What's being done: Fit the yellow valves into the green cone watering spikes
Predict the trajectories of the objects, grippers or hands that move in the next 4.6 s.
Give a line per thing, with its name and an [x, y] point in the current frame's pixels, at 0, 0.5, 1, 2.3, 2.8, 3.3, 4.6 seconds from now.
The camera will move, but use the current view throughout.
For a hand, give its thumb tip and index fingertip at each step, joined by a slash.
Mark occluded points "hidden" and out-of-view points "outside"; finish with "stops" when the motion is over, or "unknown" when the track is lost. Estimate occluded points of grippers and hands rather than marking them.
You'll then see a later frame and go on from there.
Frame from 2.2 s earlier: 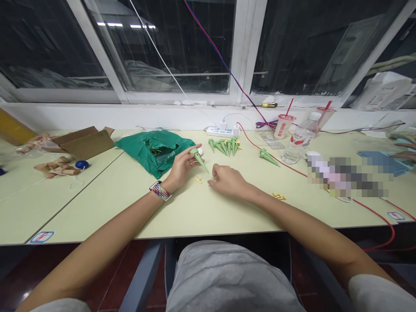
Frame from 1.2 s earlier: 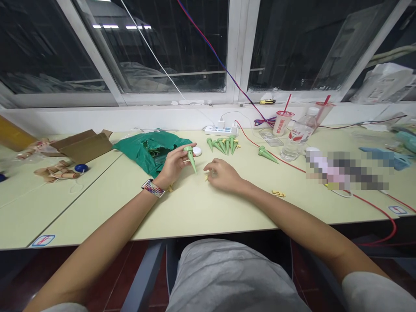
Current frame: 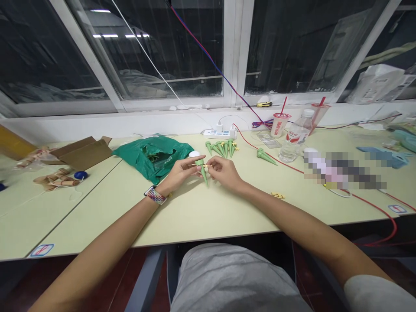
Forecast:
green cone watering spike: [203, 171] [200, 170] [201, 173] [203, 173] [199, 166] [198, 164] [200, 167]
yellow valve pin: [274, 195] [274, 195] [274, 195] [274, 195] [274, 195] hidden [213, 169]
left hand: [203, 168]/[206, 157] [201, 164]/[200, 160] [202, 167]/[198, 163] [204, 170]/[203, 162] [205, 168]/[204, 157] [205, 170]/[203, 159] [207, 173]/[206, 165]
right hand: [208, 168]/[208, 168] [210, 165]/[208, 164] [207, 167]/[207, 168] [203, 170]/[208, 168] [275, 180]/[274, 180] [274, 189]/[271, 191] [216, 173]/[214, 174]

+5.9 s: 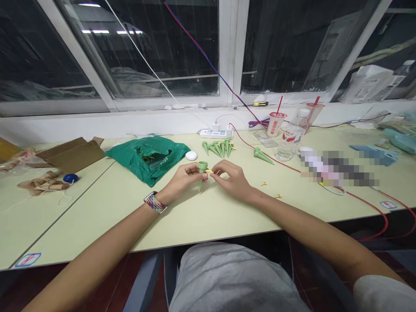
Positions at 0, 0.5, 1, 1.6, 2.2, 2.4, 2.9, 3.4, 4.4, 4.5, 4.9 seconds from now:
left hand: [209, 175]/[207, 175] [208, 176]/[208, 177] [208, 176]/[208, 177] [207, 175]/[207, 176] [208, 175]/[207, 178] [208, 176]/[207, 178] [208, 176]/[207, 178] [208, 176]/[208, 176] [209, 178]/[210, 179] [211, 178]/[210, 178] [212, 181]/[212, 183]

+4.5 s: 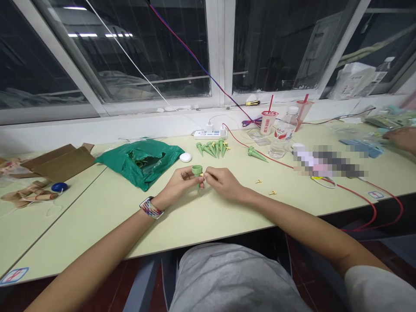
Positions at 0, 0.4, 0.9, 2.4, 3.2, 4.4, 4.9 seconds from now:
green cone watering spike: [198, 177] [198, 182] [203, 181] [199, 174] [228, 161] [226, 149] [226, 149]
green cone watering spike: [256, 155] [256, 155] [256, 155] [256, 155] [256, 155] [256, 155] [247, 151]
yellow valve body: [202, 175] [203, 178] hidden [204, 170] [228, 152] hidden hidden
yellow valve pin: [204, 176] [206, 179] hidden [208, 171] [230, 152] hidden hidden
right hand: [204, 174]/[211, 182] [203, 182]/[209, 184] [203, 172]/[213, 183] [207, 170]/[211, 175] [227, 154]/[231, 154] [239, 143]/[241, 142] [252, 157]/[249, 153]

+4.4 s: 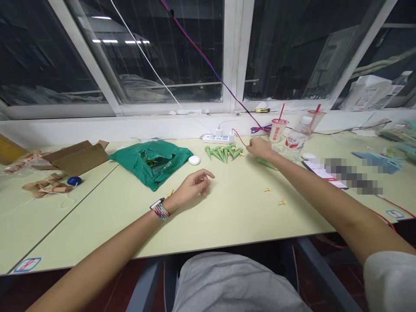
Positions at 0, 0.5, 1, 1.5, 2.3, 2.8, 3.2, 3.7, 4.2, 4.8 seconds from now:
green cone watering spike: [265, 163] [258, 157] [250, 163] [203, 172] [169, 167] [192, 174] [194, 173] [200, 174] [205, 178] [204, 177]
yellow valve body: hidden hidden hidden hidden [195, 189] [219, 177] [222, 177] [223, 171] [208, 173] [209, 173]
left hand: [212, 181]/[214, 180] [210, 178]/[213, 178] [209, 177]/[211, 176] [201, 165]/[201, 164] [166, 153]/[175, 157] [191, 163]/[197, 164] [192, 162]/[198, 161] [195, 165]/[198, 161] [202, 173]/[204, 165] [202, 174]/[206, 166]
right hand: [248, 148]/[250, 147] [261, 163]/[258, 159] [250, 166]/[247, 162] [200, 170]/[200, 157] [199, 189]/[194, 193] [222, 179]/[215, 181] [226, 177]/[217, 176] [221, 173]/[218, 173] [209, 176]/[209, 175] [208, 176]/[210, 175]

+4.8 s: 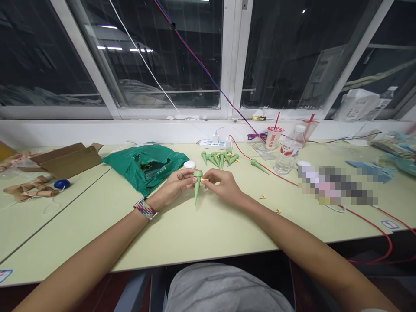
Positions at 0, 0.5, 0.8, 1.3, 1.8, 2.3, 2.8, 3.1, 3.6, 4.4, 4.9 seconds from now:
green cone watering spike: [197, 184] [199, 184] [199, 187] [199, 188] [200, 188] [195, 180] [195, 181] [197, 184] [199, 188] [200, 190] [199, 193]
yellow valve pin: [263, 198] [263, 198] [263, 198] [263, 198] [263, 198] [263, 198] [235, 180] [211, 180] [212, 184] [209, 186] [208, 187]
left hand: [197, 180]/[201, 171] [198, 181]/[201, 171] [198, 183]/[200, 177] [198, 183]/[201, 177] [200, 183]/[201, 176] [197, 177]/[196, 167] [198, 178]/[197, 170] [201, 183]/[199, 173] [205, 187]/[201, 176] [208, 189]/[202, 178] [207, 190]/[204, 180]
right hand: [203, 182]/[204, 181] [204, 180]/[208, 179] [202, 185]/[207, 183] [201, 185]/[206, 184] [201, 186]/[206, 183] [264, 189]/[258, 189] [237, 183]/[236, 181] [211, 182]/[212, 181] [214, 186]/[213, 186] [209, 188]/[207, 189] [208, 189]/[207, 190]

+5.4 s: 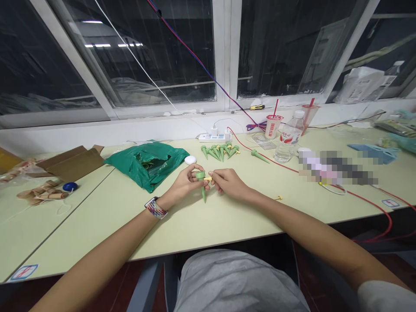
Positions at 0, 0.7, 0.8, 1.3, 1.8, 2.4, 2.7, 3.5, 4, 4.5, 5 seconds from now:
green cone watering spike: [202, 184] [202, 185] [202, 185] [202, 188] [201, 177] [202, 184] [201, 176] [216, 168] [235, 153] stops
green cone watering spike: [259, 156] [259, 156] [259, 156] [259, 156] [259, 156] [259, 156] [259, 156] [259, 156] [259, 156] [259, 156] [244, 155]
yellow valve body: [207, 179] [206, 179] [207, 179] [205, 184] [207, 179] [206, 179] [207, 180] [221, 162] hidden hidden hidden
yellow valve pin: [210, 179] [209, 180] [209, 180] [207, 184] [210, 179] [209, 179] [213, 174] [222, 163] hidden hidden hidden
left hand: [211, 183]/[205, 172] [210, 182]/[204, 172] [209, 181]/[204, 172] [208, 185]/[207, 176] [211, 182]/[202, 172] [212, 185]/[205, 172] [211, 183]/[203, 172] [206, 173]/[204, 162] [203, 172]/[202, 169] [203, 173]/[203, 170] [184, 159]/[186, 157]
right hand: [210, 173]/[215, 186] [211, 178]/[215, 185] [211, 179]/[215, 185] [209, 184]/[211, 184] [210, 174]/[216, 186] [210, 181]/[213, 187] [209, 176]/[217, 184] [223, 164]/[223, 169] [245, 152]/[244, 151] [255, 147]/[255, 147] [246, 158]/[246, 153]

